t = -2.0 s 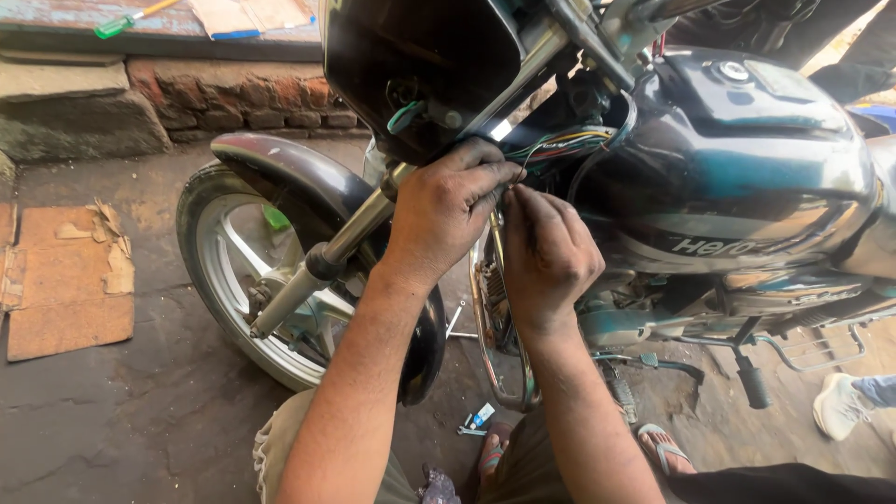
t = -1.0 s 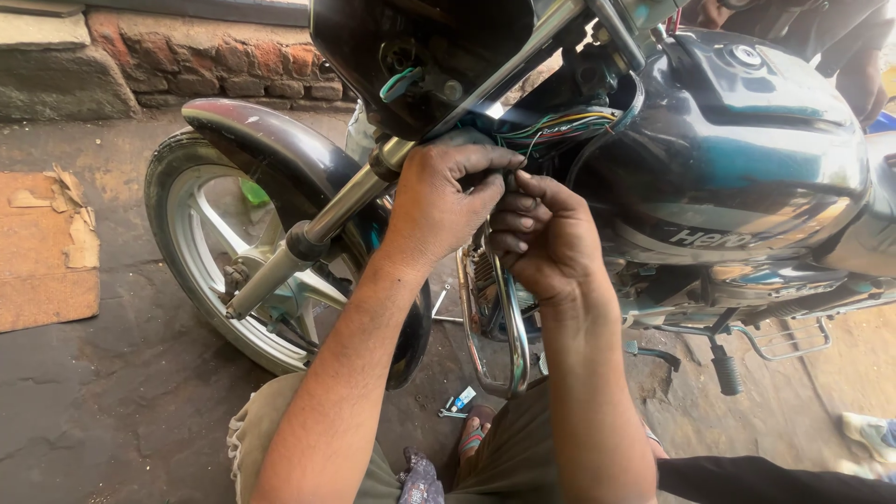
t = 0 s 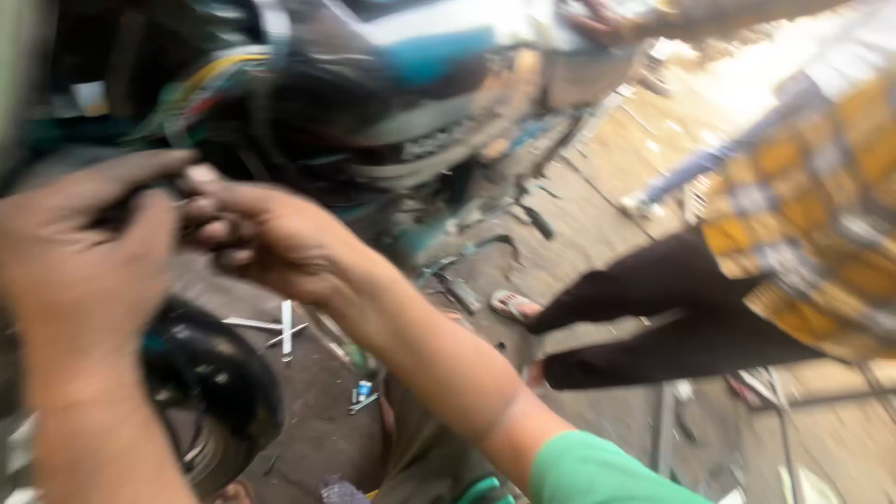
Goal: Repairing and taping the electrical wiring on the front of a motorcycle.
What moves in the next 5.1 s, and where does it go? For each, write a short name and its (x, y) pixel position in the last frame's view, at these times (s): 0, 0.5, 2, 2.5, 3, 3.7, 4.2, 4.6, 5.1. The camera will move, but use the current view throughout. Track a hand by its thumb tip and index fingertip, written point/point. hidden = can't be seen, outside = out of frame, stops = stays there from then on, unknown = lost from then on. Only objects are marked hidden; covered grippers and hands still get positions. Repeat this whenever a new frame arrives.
roll of black electrical tape: hidden hidden hidden hidden hidden outside outside (262, 199) (212, 205)
bundle of multicoloured wires: (196, 95) (149, 111) (79, 112) (93, 128) (108, 123) (115, 132) (119, 139) (119, 139) (86, 132)
left hand: (177, 186)/(198, 153) (161, 188)/(168, 151) (155, 181)/(129, 133) (160, 179)/(161, 158) (163, 178)/(163, 156) outside outside (244, 218)/(268, 198) (218, 221)/(223, 190)
right hand: (220, 168)/(211, 189) (190, 199)/(189, 165) (181, 173)/(95, 125) (203, 170)/(159, 141) (169, 143)/(173, 129) (267, 102)/(252, 99) outside outside/(369, 498) (191, 67)/(115, 81)

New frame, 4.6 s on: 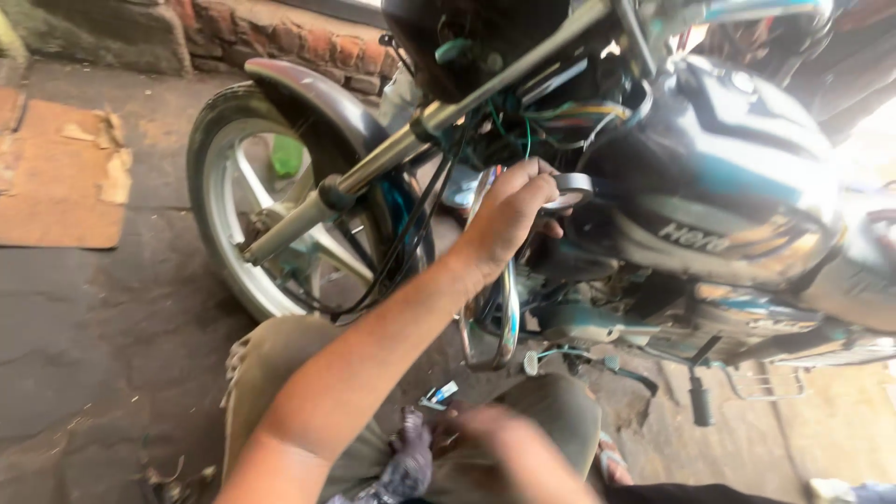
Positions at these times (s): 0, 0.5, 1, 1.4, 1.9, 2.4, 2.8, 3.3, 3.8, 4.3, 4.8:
roll of black electrical tape: (566, 192) (526, 176) (536, 176) (528, 170) (526, 144) (529, 145) (522, 148) (516, 148) (511, 148) (505, 148) (528, 146)
bundle of multicoloured wires: (563, 116) (552, 103) (543, 114) (540, 112) (545, 105) (546, 106) (552, 103) (571, 97) (584, 100) (553, 95) (548, 93)
left hand: (550, 194)/(565, 194) (524, 186)/(536, 172) (527, 194)/(542, 169) (526, 177)/(537, 164) (509, 155)/(523, 158) (511, 155)/(527, 157) (541, 155)/(515, 136) (550, 92)/(524, 93) (561, 74)/(541, 84) (493, 127)/(505, 127) (529, 160)/(522, 146)
right hand: (465, 472)/(440, 428) (620, 106)/(574, 89) (565, 151)/(565, 154) (566, 151)/(562, 150) (571, 114)/(573, 110) (562, 115)/(564, 117) (560, 124)/(561, 113) (549, 135)/(551, 121) (552, 160)/(546, 140) (539, 147)/(528, 129) (564, 125)/(568, 113)

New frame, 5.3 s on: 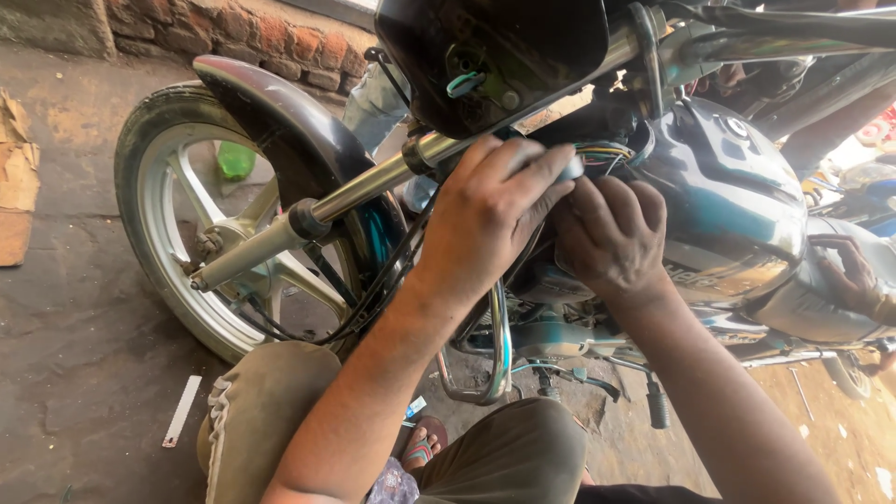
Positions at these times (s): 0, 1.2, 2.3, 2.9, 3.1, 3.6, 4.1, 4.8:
roll of black electrical tape: (566, 167) (530, 197) (523, 212) (564, 184) (585, 181) (594, 158) (563, 134) (564, 172)
bundle of multicoloured wires: (595, 154) (568, 151) (562, 146) (583, 153) (590, 154) (561, 152) (580, 147) (562, 151)
left hand: (566, 187)/(561, 150) (526, 178)/(514, 162) (549, 235)/(534, 208) (595, 213)/(559, 178) (597, 219)/(563, 172) (554, 200)/(551, 165) (560, 194)/(564, 174) (536, 192)/(526, 171)
right hand: (558, 214)/(556, 198) (558, 189)/(560, 171) (548, 188)/(549, 180) (565, 236)/(571, 225) (569, 226)/(567, 212) (575, 191)/(578, 179) (574, 169)/(581, 152) (569, 213)/(559, 193)

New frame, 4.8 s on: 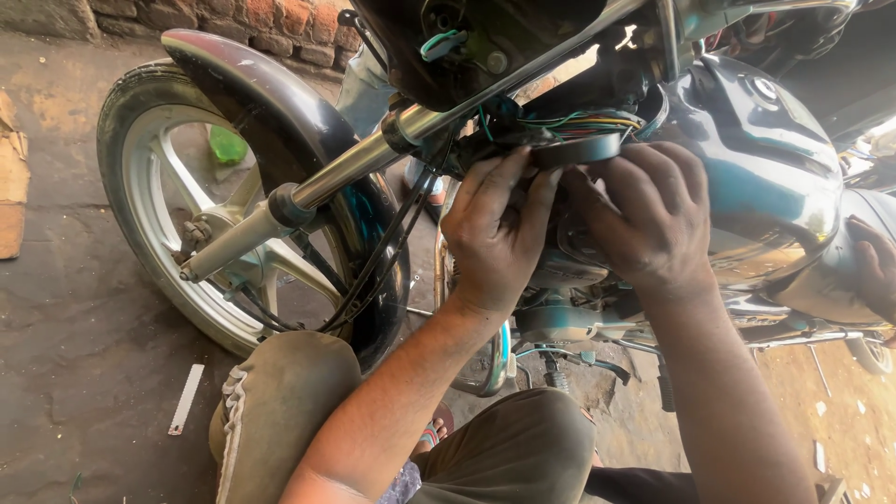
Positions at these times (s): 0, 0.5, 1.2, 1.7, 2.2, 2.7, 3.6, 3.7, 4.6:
roll of black electrical tape: (575, 148) (601, 113) (590, 130) (595, 128) (559, 180) (566, 184) (579, 190) (577, 189) (532, 172)
bundle of multicoloured wires: (574, 123) (573, 127) (572, 116) (544, 124) (567, 115) (576, 127) (606, 131) (605, 131) (574, 128)
left hand: (544, 173)/(532, 148) (542, 154)/(558, 108) (543, 142)/(555, 96) (523, 139)/(532, 126) (531, 157)/(528, 128) (540, 208)/(527, 182) (581, 203)/(576, 190) (577, 197)/(576, 181) (558, 183)/(536, 136)
right hand: (581, 195)/(570, 172) (614, 155)/(620, 142) (618, 147)/(636, 103) (640, 133)/(642, 72) (592, 175)/(577, 123) (543, 170)/(553, 161) (571, 222)/(615, 160) (566, 223)/(618, 156) (628, 126)/(661, 99)

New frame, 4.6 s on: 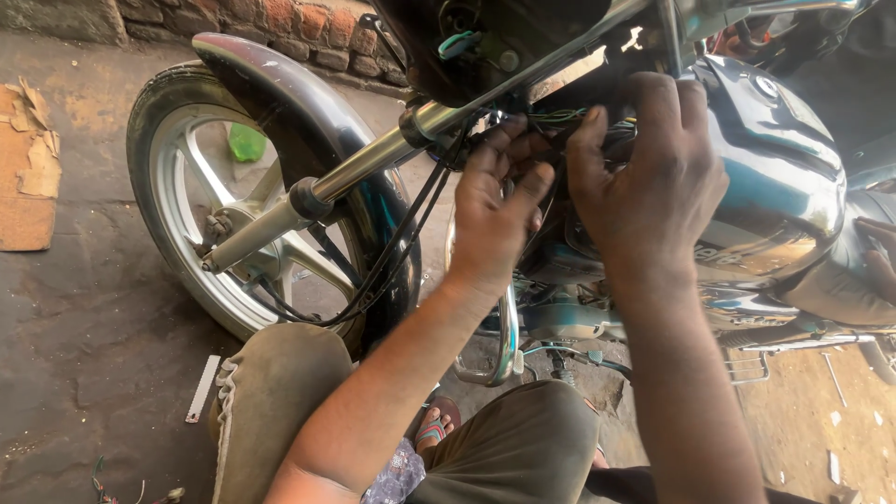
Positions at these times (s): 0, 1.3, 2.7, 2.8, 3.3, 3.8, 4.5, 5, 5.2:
roll of black electrical tape: (524, 162) (527, 193) hidden hidden hidden hidden hidden hidden hidden
bundle of multicoloured wires: (563, 120) (567, 119) (561, 121) (561, 121) (561, 121) (598, 132) (697, 151) (656, 145) (630, 139)
left hand: (547, 170)/(528, 130) (558, 181)/(526, 156) unknown
right hand: (607, 114)/(636, 87) (562, 163)/(574, 157) (597, 277)/(620, 260) (575, 286)/(586, 271) (561, 314)/(560, 300) (565, 320)/(562, 304) (561, 316)/(557, 303) (562, 313)/(558, 299) (562, 291)/(559, 277)

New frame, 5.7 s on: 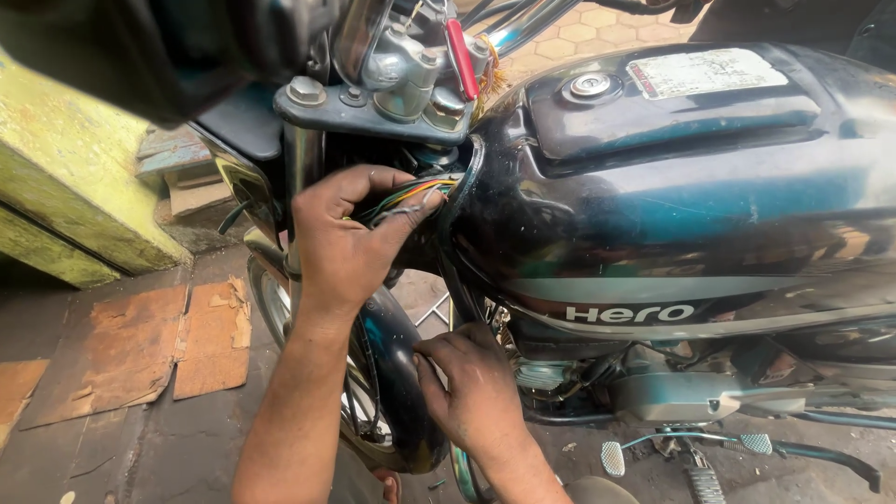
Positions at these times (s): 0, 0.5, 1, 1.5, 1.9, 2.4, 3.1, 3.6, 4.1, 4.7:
bundle of multicoloured wires: (413, 195) (422, 200) (418, 203) (411, 215) (397, 219) (397, 224) (401, 222) (397, 222) (395, 225) (415, 202)
left hand: (433, 201)/(415, 185) (407, 205)/(408, 192) (401, 169)/(396, 156) (375, 244)/(371, 209) (344, 254)/(343, 237) (330, 254)/(323, 237) (366, 265)/(329, 228) (372, 289)/(381, 265) (342, 267)/(334, 252) (392, 215)/(381, 180)
right hand: (419, 364)/(417, 353) (418, 359)/(418, 348) (416, 363)/(416, 351) (400, 272)/(404, 238) (379, 299)/(390, 257) (379, 278)/(378, 263) (352, 307)/(353, 287) (399, 277)/(388, 266) (400, 258)/(381, 264) (395, 268)/(394, 236)

